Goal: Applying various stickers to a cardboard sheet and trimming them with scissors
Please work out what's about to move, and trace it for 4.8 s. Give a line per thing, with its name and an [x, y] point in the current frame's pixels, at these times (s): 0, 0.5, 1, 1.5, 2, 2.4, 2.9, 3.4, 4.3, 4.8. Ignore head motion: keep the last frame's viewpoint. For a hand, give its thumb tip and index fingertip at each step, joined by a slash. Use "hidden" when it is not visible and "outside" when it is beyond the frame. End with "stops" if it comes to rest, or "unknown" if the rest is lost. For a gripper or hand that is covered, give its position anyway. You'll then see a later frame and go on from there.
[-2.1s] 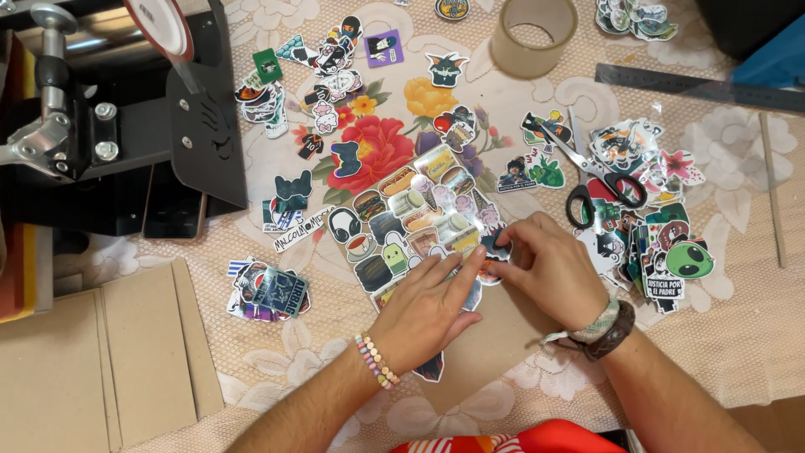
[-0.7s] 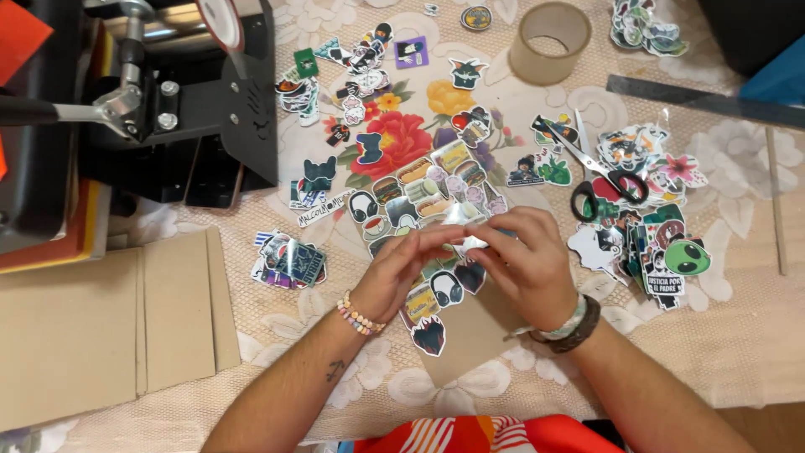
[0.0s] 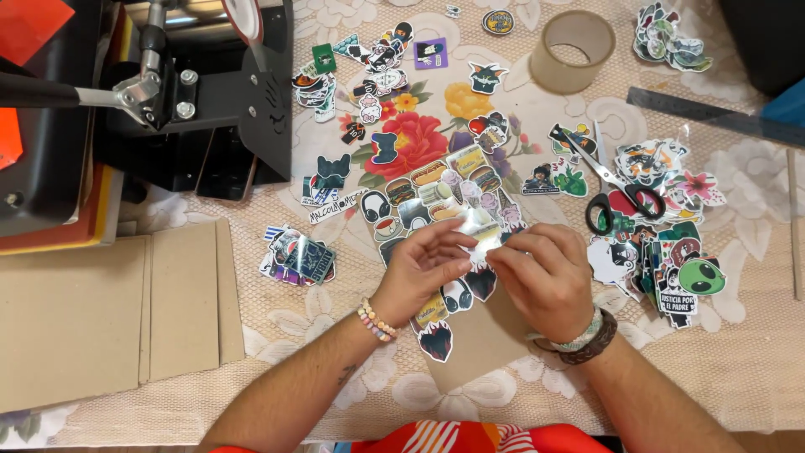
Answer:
black-handled scissors: [610, 180] [610, 180] [607, 181] [616, 182] [485, 276] [484, 275] [483, 268] [488, 269] [577, 185] [577, 185]
piece of clear tape: [479, 255] [475, 257] [458, 232] [462, 236] [458, 236] [457, 240] [461, 241] [466, 230] hidden hidden
left hand: [472, 270]/[464, 219] [472, 264]/[470, 254] [449, 241]/[452, 231] [450, 241]/[455, 232] [445, 232]/[453, 226] [450, 238]/[455, 235] [450, 239]/[458, 235] [457, 240]/[457, 230] [400, 200]/[395, 181] [397, 202]/[389, 182]
right hand: [495, 254]/[493, 253] [486, 263]/[485, 257] [608, 210]/[621, 175] [586, 205]/[608, 162] [471, 306]/[476, 284] [470, 298]/[473, 284] [478, 287]/[477, 277] [508, 277]/[490, 256] [315, 87]/[313, 94] [304, 81]/[311, 75]

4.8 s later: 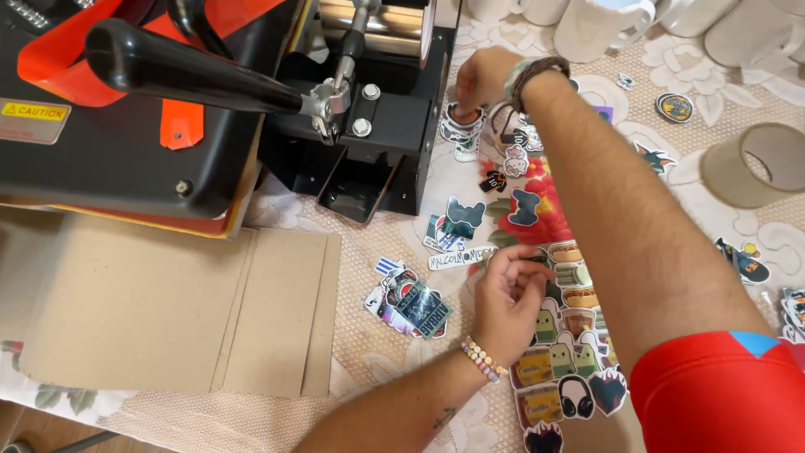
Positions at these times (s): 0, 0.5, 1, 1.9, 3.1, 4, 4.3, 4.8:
orange fiery eye sticker: [463, 116] [492, 79] [727, 441] outside [596, 433] [585, 435] stops
left hand: [541, 278]/[539, 255] [541, 278]/[534, 251] [567, 310]/[552, 263] outside [555, 440]/[583, 388] [546, 444]/[578, 394] [545, 450]/[586, 415] [556, 441]/[597, 420]
right hand: [457, 114]/[465, 108] [494, 70]/[498, 73] outside outside [602, 428]/[599, 405] [592, 430]/[589, 419] [593, 426]/[594, 410] [570, 432]/[606, 426]

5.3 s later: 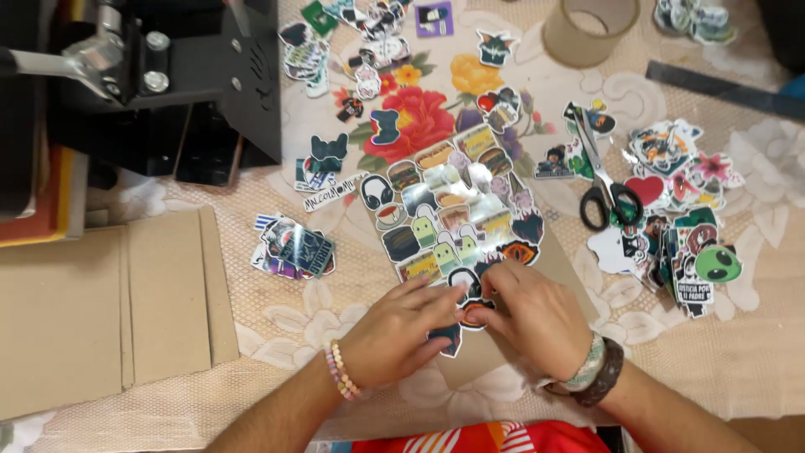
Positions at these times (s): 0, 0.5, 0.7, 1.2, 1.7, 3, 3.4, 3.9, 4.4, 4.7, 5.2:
dark bulldog sticker: [328, 154] [328, 154] [328, 154] [328, 154] [337, 148] [515, 309] [511, 322] [518, 321] [502, 287] [504, 270] [514, 296]
left hand: [448, 342]/[464, 294] [443, 354]/[471, 293] [456, 357]/[478, 293] [467, 349]/[478, 276] [333, 163]/[337, 137] [499, 314]/[505, 314] [502, 324]/[509, 324] [514, 326]/[526, 321] [517, 291]/[503, 287] [505, 289]/[489, 254] [492, 319]/[494, 300]
right hand: [467, 315]/[493, 298] [498, 306]/[477, 290] [506, 306]/[486, 293] [503, 304]/[490, 293] [507, 275]/[509, 258] [544, 384]/[531, 333] [542, 380]/[529, 326] [555, 376]/[524, 313] [539, 312]/[540, 268] [524, 262]/[522, 249] [526, 285]/[524, 260]

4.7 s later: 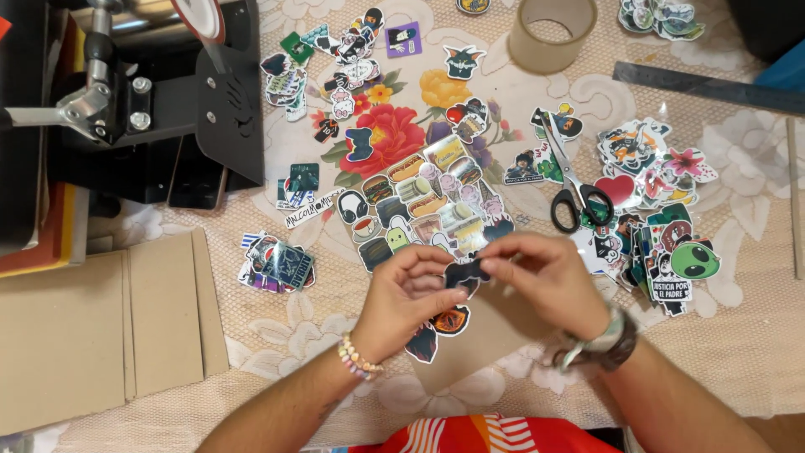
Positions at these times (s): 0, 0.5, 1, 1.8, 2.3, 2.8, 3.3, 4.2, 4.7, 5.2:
dark bulldog sticker: [465, 276] [481, 299] [479, 297] [475, 300] [476, 298] [476, 299] [471, 304] [479, 309] stops
left hand: [464, 295]/[451, 262] [460, 324]/[462, 306] [458, 329]/[457, 304] [470, 335]/[462, 317] [478, 352]/[470, 314] [478, 353]/[467, 317] [476, 351]/[465, 318] [228, 34]/[189, 44] outside/[227, 3] [432, 286]/[436, 260]
right hand: [481, 268]/[479, 255] [494, 289]/[492, 265] [493, 289]/[489, 270] [487, 292]/[485, 270] [488, 293]/[485, 269] [486, 299]/[492, 269] [471, 286]/[493, 269] [524, 234]/[545, 200] [521, 231]/[538, 201] [532, 264]/[493, 231]

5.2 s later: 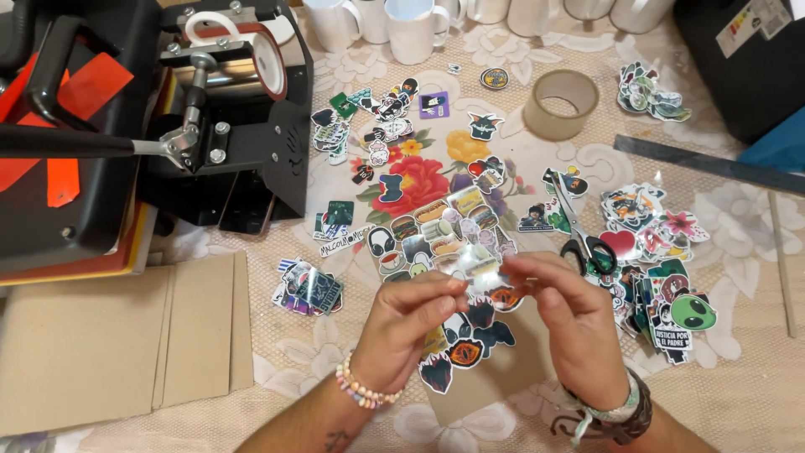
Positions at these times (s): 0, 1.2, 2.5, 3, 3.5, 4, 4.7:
strip of clear tape: [484, 282] [498, 355] [498, 355] [502, 356] [508, 357] [507, 355] [516, 351]
left hand: [456, 308]/[460, 286] [457, 356]/[474, 409] [468, 364]/[470, 359] [481, 360]/[483, 304] [485, 354]/[492, 341] [481, 357]/[494, 343] [497, 368]/[490, 335]
right hand: [543, 292]/[510, 265] [526, 351]/[526, 341] [525, 361]/[520, 346] [521, 365]/[526, 348] [531, 359]/[530, 352] [536, 358]/[539, 353] [539, 358]/[548, 345]

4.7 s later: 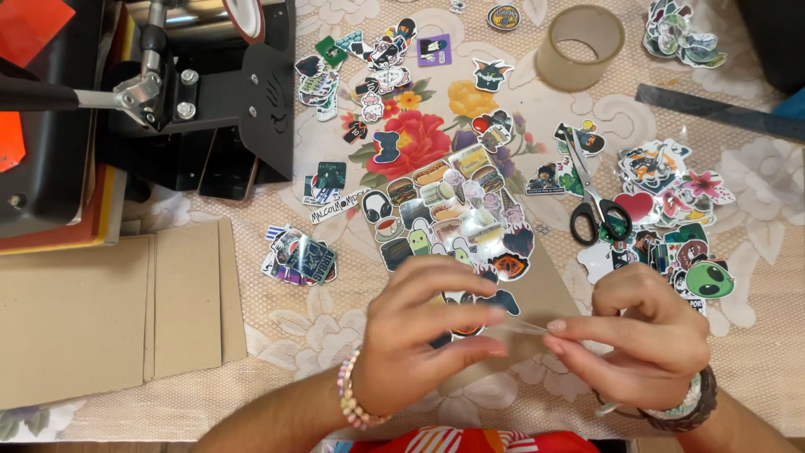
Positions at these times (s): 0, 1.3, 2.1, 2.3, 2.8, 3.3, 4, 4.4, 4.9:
strip of clear tape: [526, 327] [507, 338] [503, 326] [504, 324] [504, 283] [504, 277] [503, 271] [502, 275] [493, 277]
left hand: [505, 348]/[499, 313] [496, 371]/[498, 363] [491, 347]/[497, 347] [490, 349]/[498, 342] [509, 318]/[497, 265] [490, 282]/[472, 236] [498, 284]/[485, 240] [496, 286]/[483, 236] [483, 288]/[472, 218]
right hand: [549, 333]/[561, 319] [515, 345]/[506, 336] [505, 333]/[510, 332] [510, 331]/[513, 327] [510, 287]/[511, 297] [506, 297]/[516, 272] [508, 276]/[514, 265] [508, 279]/[511, 277] [504, 286]/[503, 281]

